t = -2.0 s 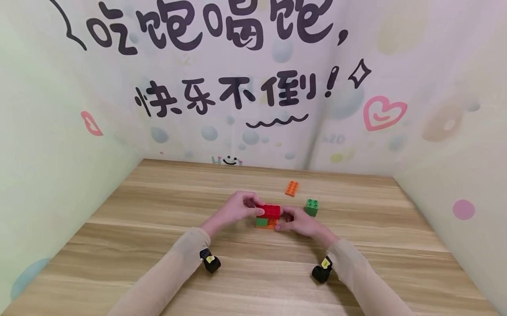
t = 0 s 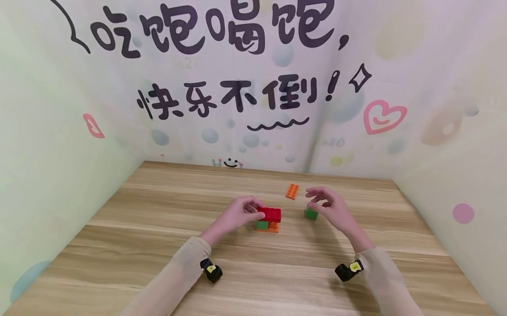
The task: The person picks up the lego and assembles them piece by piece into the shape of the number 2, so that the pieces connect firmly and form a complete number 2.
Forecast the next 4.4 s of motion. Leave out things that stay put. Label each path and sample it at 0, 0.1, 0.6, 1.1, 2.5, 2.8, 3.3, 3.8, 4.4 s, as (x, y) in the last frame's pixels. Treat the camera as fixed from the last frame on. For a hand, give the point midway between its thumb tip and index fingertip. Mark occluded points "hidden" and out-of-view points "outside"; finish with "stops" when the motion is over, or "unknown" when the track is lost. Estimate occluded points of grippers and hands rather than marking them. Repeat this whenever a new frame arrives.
green square lego brick: (311, 212) (311, 212) (311, 212) (312, 210) (311, 209) (311, 206) (310, 198) (304, 187) (299, 174)
right hand: (306, 197) (308, 196) (312, 198) (311, 204) (311, 207) (311, 205) (308, 197) (303, 185) (298, 173)

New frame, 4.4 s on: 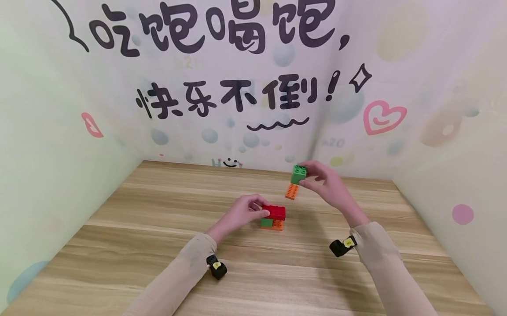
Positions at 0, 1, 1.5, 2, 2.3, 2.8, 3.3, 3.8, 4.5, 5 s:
green square lego brick: (299, 175) (286, 180) (282, 189) (282, 195) (282, 199) (282, 202) (281, 204) stops
right hand: (298, 174) (285, 179) (282, 187) (280, 194) (281, 197) (281, 201) stops

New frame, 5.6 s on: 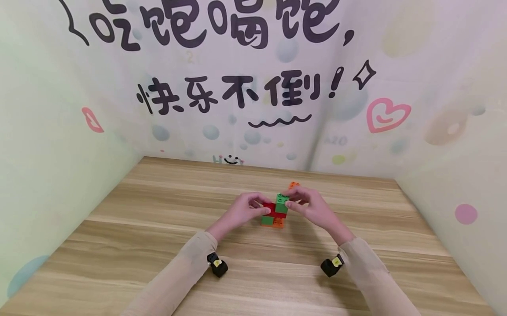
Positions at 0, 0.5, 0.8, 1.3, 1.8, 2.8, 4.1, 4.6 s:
right hand: (282, 200) (282, 201) (282, 201) (281, 201) (281, 200) (281, 200) (293, 177) (292, 181)

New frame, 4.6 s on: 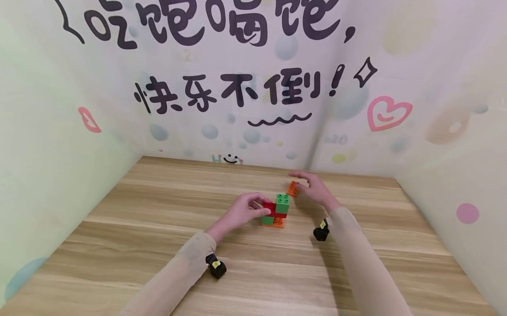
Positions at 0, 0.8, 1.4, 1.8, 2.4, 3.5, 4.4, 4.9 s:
flat orange lego plate: (293, 189) (293, 190) (295, 193) (297, 193) (299, 189) (285, 179) (279, 190) (278, 190)
right hand: (292, 180) (293, 190) (295, 193) (297, 194) (299, 190) (286, 180) (281, 190) (280, 190)

